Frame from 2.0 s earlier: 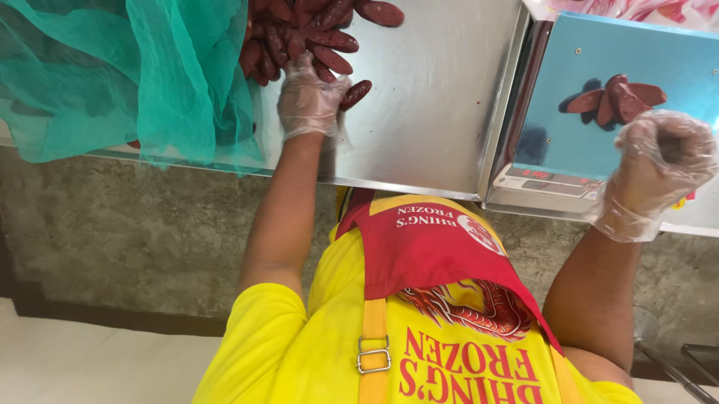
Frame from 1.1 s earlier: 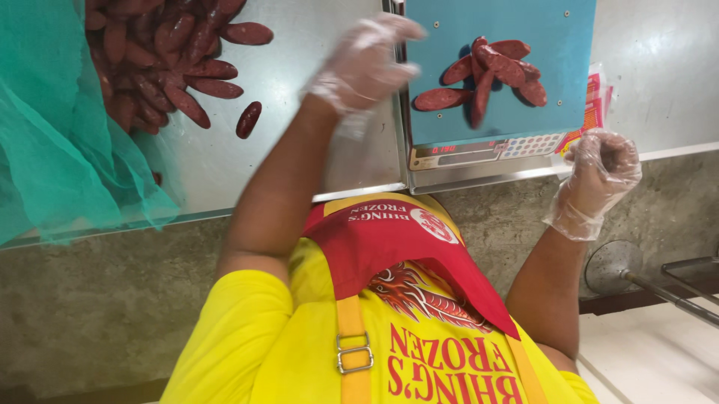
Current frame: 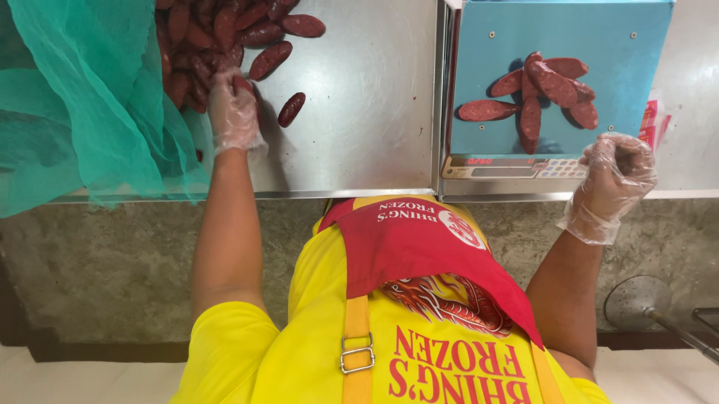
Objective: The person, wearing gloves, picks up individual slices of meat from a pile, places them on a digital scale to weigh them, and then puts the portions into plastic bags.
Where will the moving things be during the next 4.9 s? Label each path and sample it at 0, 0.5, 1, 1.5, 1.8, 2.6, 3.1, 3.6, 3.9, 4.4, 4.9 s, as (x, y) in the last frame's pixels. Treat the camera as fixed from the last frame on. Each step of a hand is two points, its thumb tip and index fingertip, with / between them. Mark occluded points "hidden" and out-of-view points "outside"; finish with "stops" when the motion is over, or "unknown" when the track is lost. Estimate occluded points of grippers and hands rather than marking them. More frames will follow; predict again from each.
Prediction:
bunch of red sausage slices: (539, 92) (539, 92) (539, 92) (539, 92) (539, 92) (556, 71) (584, 56) (631, 14) (622, 19) (664, 1) (684, 3)
left hand: (245, 85)/(241, 73) (343, 64)/(334, 60) (479, 11)/(475, 7) (346, 61)/(350, 49) (388, 73)/(387, 55) (474, 77)/(479, 69) (523, 98)/(555, 45) (567, 55)/(582, 25) (556, 47)/(564, 29) (590, 68)/(585, 30) (587, 63)/(615, 14)
right hand: (605, 141)/(611, 139) (597, 144)/(604, 145) (594, 168)/(601, 166) (567, 171)/(575, 167) (557, 160)/(574, 151) (499, 105)/(514, 109) (531, 94)/(566, 56) (550, 66)/(575, 33) (557, 94)/(573, 38) (590, 58)/(609, 14) (607, 54)/(631, 13)

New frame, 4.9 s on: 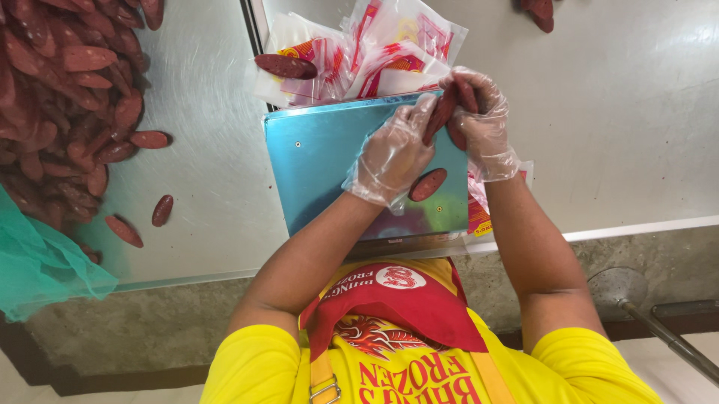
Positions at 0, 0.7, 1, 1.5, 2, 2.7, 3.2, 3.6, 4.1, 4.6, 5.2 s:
bunch of red sausage slices: (452, 107) (570, 85) (534, 88) (517, 88) stops
left hand: (426, 140)/(430, 94) (552, 76)/(539, 50) (497, 74)/(496, 57) (412, 191)/(414, 159) (511, 91)/(521, 70) (499, 70)/(493, 14) (155, 202)/(143, 194) (20, 284)/(7, 283) (135, 245)/(119, 236) (78, 220)/(52, 214) (107, 235)/(72, 222)
right hand: (455, 116)/(459, 77) (558, 92)/(590, 57) (524, 97)/(548, 64) (554, 90)/(589, 70) (555, 177)/(583, 163) (524, 194)/(550, 182) (486, 203)/(522, 181) (360, 209)/(368, 189) (202, 282)/(180, 263) (245, 277)/(232, 261) (391, 306)/(395, 304)

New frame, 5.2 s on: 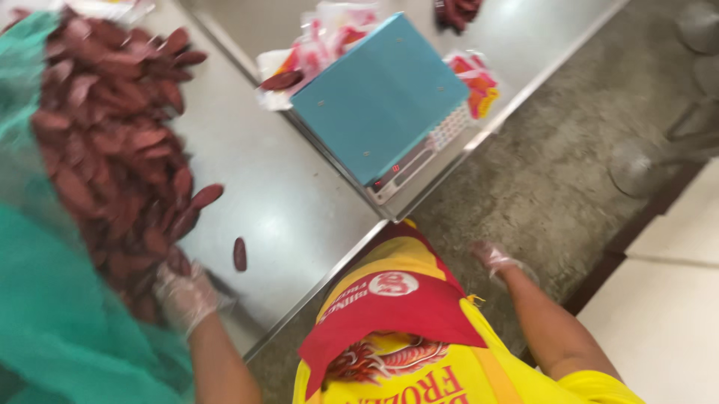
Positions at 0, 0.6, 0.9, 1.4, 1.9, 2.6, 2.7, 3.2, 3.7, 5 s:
oval red sausage slice: hidden hidden hidden hidden hidden hidden hidden (238, 187) (380, 119) (355, 116)
oval red sausage slice: hidden hidden hidden hidden hidden hidden hidden hidden (410, 113) (390, 110)
left hand: (201, 262)/(168, 261) (184, 235)/(150, 241) (188, 239)/(152, 241) (191, 241)/(160, 243) (216, 251)/(189, 243) (191, 266)/(185, 258) (190, 267)/(180, 259) (245, 201)/(239, 182) (394, 127)/(394, 119) (120, 210)/(98, 223)
right hand: (468, 249)/(470, 249) (460, 234)/(457, 231) (452, 239)/(448, 235) (471, 251)/(468, 249) (475, 266)/(474, 265) (464, 260)/(459, 252) (464, 260)/(458, 251) (469, 217)/(466, 206) (401, 132)/(397, 109) (430, 132)/(429, 113)

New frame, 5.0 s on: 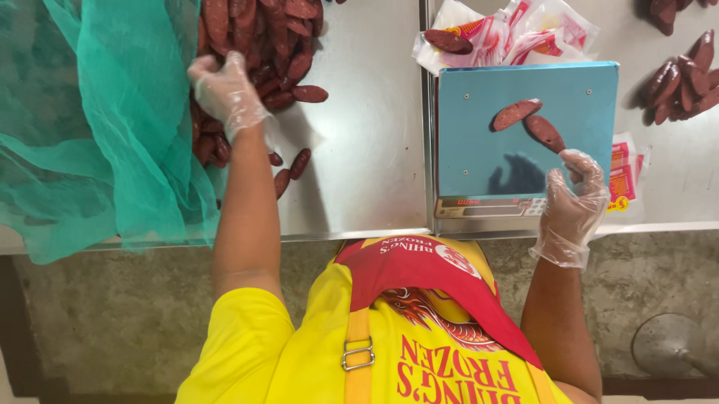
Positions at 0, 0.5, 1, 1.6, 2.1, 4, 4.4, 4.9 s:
small dark sausage slice: (300, 164) (300, 164) (300, 164) (300, 164) (300, 164) (300, 164) (300, 164) (296, 189)
left hand: (241, 53)/(214, 51) (261, 11)/outside (299, 110)/(293, 78) (290, 117)/(250, 75) (297, 99)/(279, 78) (288, 134)/(282, 125) (301, 175)/(298, 166) (321, 200)/(317, 191)
right hand: (550, 172)/(564, 155) (564, 231)/(569, 225) (506, 316)/(506, 318) (529, 265)/(531, 266) (492, 282)/(493, 280) (645, 255)/(647, 247) (595, 131)/(609, 117) (292, 170)/(283, 157)

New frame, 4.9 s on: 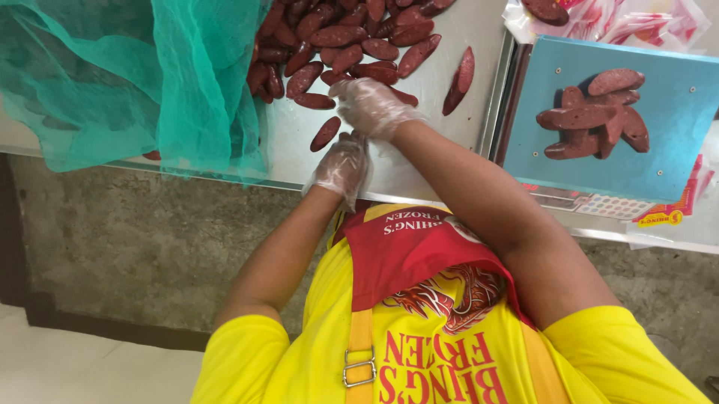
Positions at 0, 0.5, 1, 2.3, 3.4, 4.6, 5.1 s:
small dark sausage slice: (342, 135) (331, 159) (468, 129) hidden hidden hidden hidden
long red sausage slice: (573, 117) (573, 117) (573, 117) (573, 117) (573, 117) (550, 123) (550, 123)
oval red sausage slice: (315, 101) (331, 108) (505, 135) (667, 128) stops
left hand: (358, 151)/(354, 140) (343, 158)/(340, 155) (471, 137)/(468, 130) (260, 120)/(255, 111) (556, 153)/(547, 130) (440, 47)/(438, 46) (472, 71)/(471, 65)
right hand: (342, 109)/(334, 93) (344, 108)/(341, 98) (509, 152)/(508, 124) (689, 182)/outside (648, 220)/(657, 216) (568, 249)/(562, 252) (501, 266)/(497, 265)

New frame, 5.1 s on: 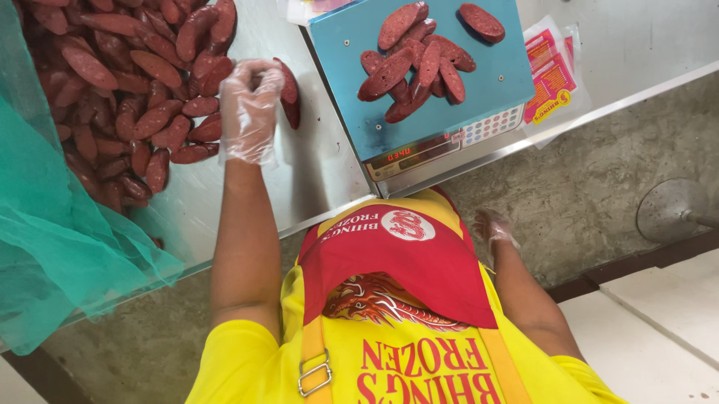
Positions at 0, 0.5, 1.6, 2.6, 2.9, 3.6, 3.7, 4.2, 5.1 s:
long red sausage slice: (385, 74) (394, 66) (232, 161) stops
oval red sausage slice: hidden hidden hidden (156, 119) (284, 92) (398, 73) (398, 73) (398, 73) hidden
left hand: (279, 70)/(278, 65) (377, 84)/(381, 57) (169, 141)/(163, 136) (114, 120)/(144, 103) (278, 102)/(283, 91) (249, 60)/(262, 65) (244, 71)/(257, 78) (270, 82)/(270, 87) (399, 81)/(402, 58)
right hand: (478, 205)/(477, 206) (486, 190)/(486, 186) (464, 173)/(461, 170) (466, 187)/(455, 189) (471, 180)/(457, 188) (472, 200)/(453, 205) (471, 199)/(452, 205) (481, 191)/(468, 194) (463, 97)/(500, 27)

